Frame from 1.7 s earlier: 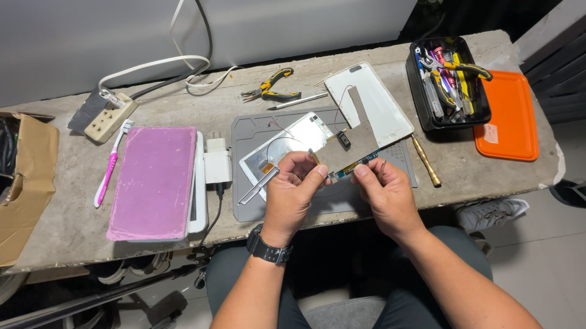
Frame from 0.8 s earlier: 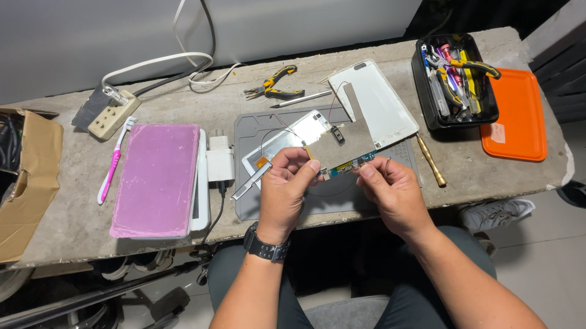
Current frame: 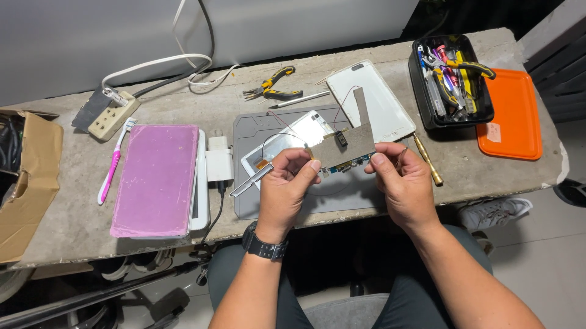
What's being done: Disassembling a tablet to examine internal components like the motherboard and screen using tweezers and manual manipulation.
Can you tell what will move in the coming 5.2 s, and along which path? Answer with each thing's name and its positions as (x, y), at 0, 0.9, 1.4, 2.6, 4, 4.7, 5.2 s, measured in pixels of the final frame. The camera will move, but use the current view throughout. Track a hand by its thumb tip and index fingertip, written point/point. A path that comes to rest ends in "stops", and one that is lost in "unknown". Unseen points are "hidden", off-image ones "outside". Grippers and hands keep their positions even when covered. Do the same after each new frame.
blue tablet motherboard with dangling wired parts: (344, 148) (358, 163) (357, 163) (281, 123) (327, 143) (334, 140) (332, 142)
metal tweezers: (401, 158) (408, 145) (409, 145) (390, 158) (385, 157) (391, 156) (390, 157)
left hand: (317, 163)/(309, 156) (322, 166)/(314, 159) (338, 177)/(339, 171) (265, 146)/(267, 151) (307, 156)/(306, 158) (294, 151)/(299, 147) (295, 152)/(297, 148)
right hand: (376, 155)/(374, 147) (381, 154)/(382, 136) (384, 154)/(384, 141) (361, 165)/(363, 151) (365, 164)/(360, 158) (369, 160)/(368, 155) (367, 160)/(366, 155)

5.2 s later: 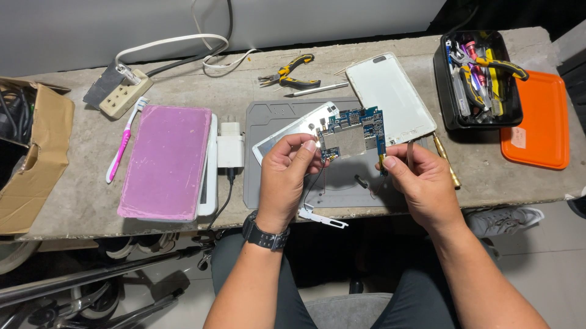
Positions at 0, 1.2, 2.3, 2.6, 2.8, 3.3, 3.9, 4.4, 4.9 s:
metal tweezers: (410, 155) (405, 159) (402, 161) (402, 161) (402, 161) (399, 161) (400, 163) (399, 161) (411, 157)
left hand: (311, 143)/(313, 139) (313, 143)/(309, 139) (309, 141)/(310, 143) (310, 142)/(311, 144) (308, 141)/(311, 142) (309, 141)/(311, 144) (308, 141)/(311, 143) (311, 140)/(313, 142) (318, 147)/(326, 144)
right hand: (385, 157)/(385, 152) (379, 160)/(378, 155) (377, 162)/(376, 154) (377, 164)/(376, 156) (378, 164)/(376, 156) (375, 167)/(374, 159) (375, 167)/(373, 160) (377, 165)/(375, 160) (389, 159)/(388, 154)

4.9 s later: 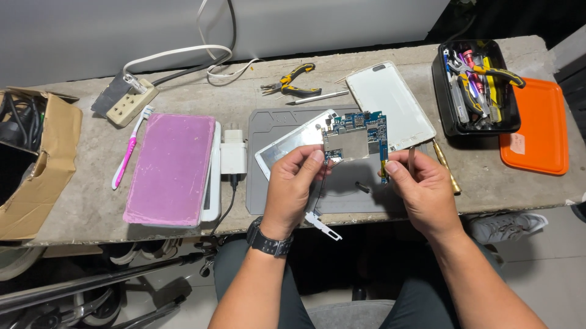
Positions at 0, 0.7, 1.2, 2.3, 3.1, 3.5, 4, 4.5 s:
blue tablet motherboard with dangling wired parts: (354, 137) (358, 137) (358, 136) (354, 140) (354, 139) (354, 140) (359, 136) (444, 102)
metal tweezers: (411, 162) (411, 162) (411, 161) (407, 166) (405, 165) (406, 164) (412, 163) (491, 139)
left hand: (320, 152)/(327, 150) (333, 167)/(330, 152) (329, 170)/(332, 153) (326, 167)/(329, 155) (332, 171)/(335, 152) (332, 171)/(332, 154) (333, 169)/(333, 150) (314, 188)/(344, 169)
right hand: (389, 164)/(388, 159) (389, 161)/(389, 157) (390, 161)/(388, 157) (385, 168)/(384, 161) (383, 168)/(381, 163) (385, 168)/(383, 162) (390, 163)/(390, 158) (463, 141)/(466, 141)

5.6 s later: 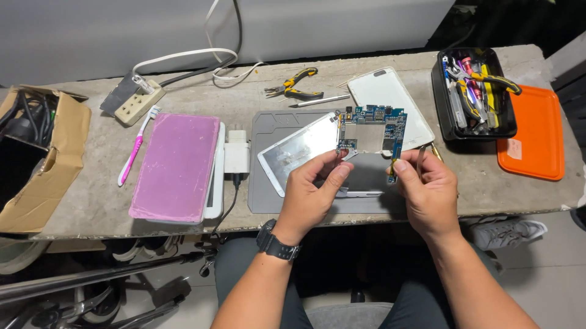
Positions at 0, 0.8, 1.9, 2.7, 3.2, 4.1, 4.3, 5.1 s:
blue tablet motherboard with dangling wired parts: (371, 132) (361, 136) (364, 130) (332, 149) (326, 148) (340, 156) (342, 157) (334, 140)
metal tweezers: (420, 162) (411, 165) (409, 167) (340, 205) (363, 191) (403, 167) (399, 170) hidden
left hand: (349, 169)/(347, 153) (326, 159)/(330, 151) (342, 165)/(330, 143) (293, 156)/(352, 157) (320, 155)/(330, 159) (338, 162)/(342, 166) (339, 164)/(343, 169) (329, 164)/(347, 170)
right hand: (397, 161)/(397, 158) (390, 163)/(392, 158) (385, 164)/(385, 159) (324, 203)/(318, 187) (339, 194)/(337, 184) (381, 162)/(380, 158) (375, 166)/(377, 160) (351, 184)/(356, 167)

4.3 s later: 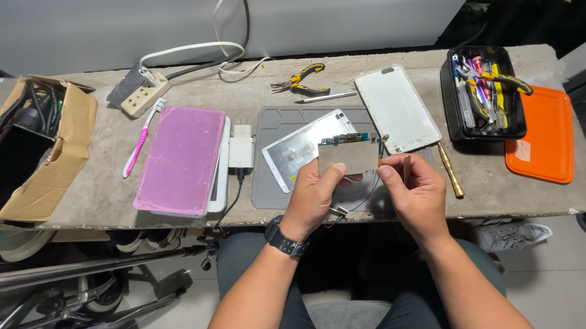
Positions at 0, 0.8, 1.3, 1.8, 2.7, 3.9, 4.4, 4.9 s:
blue tablet motherboard with dangling wired parts: (349, 155) (343, 137) (388, 123) (403, 119) (405, 129) stops
metal tweezers: (407, 170) hidden hidden (449, 133) (435, 180) stops
gold-edged smartphone: (18, 163) (18, 163) (18, 163) (18, 163) (18, 163) (18, 163) (51, 150) (34, 155)
left hand: (347, 162)/(350, 167) (336, 161)/(354, 169) (361, 190)/(378, 157) (336, 162)/(343, 155) (318, 158)/(323, 149) outside (51, 188)/(19, 164) (26, 169)/(8, 160)
right hand: (382, 165)/(385, 159) (358, 183)/(363, 165) (406, 145)/(409, 157) (429, 134)/(441, 122) (372, 167)/(362, 165) (347, 179)/(336, 176) (357, 166)/(348, 157) (358, 164)/(349, 154)

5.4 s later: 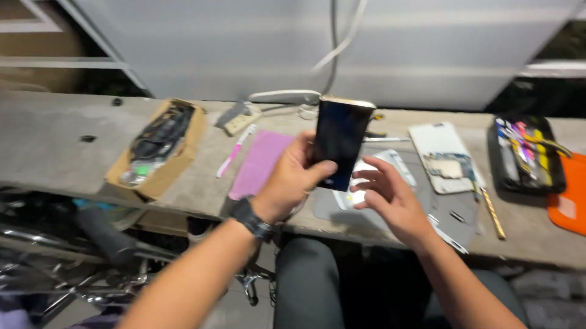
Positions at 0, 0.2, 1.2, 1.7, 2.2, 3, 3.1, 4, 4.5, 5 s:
gold-edged smartphone: (340, 143) (388, 165) (393, 181) (399, 182) (383, 180) (383, 186) (386, 186) (397, 184) stops
left hand: (337, 166)/(331, 135) (378, 176)/(376, 155) (363, 175)/(383, 157) (376, 180)/(391, 164) (382, 172)/(373, 141) (393, 173)/(378, 149) (395, 180)/(378, 147) (399, 203)/(373, 148) (396, 189)/(382, 146) (397, 182)/(382, 142)
right hand: (366, 193)/(365, 159) (376, 189)/(379, 174) (394, 204)/(396, 170) (412, 186)/(398, 175) (390, 211)/(393, 171) (389, 209)/(393, 176) (392, 209)/(394, 175) (399, 197)/(403, 177) (392, 199)/(400, 182) (394, 199)/(402, 178)

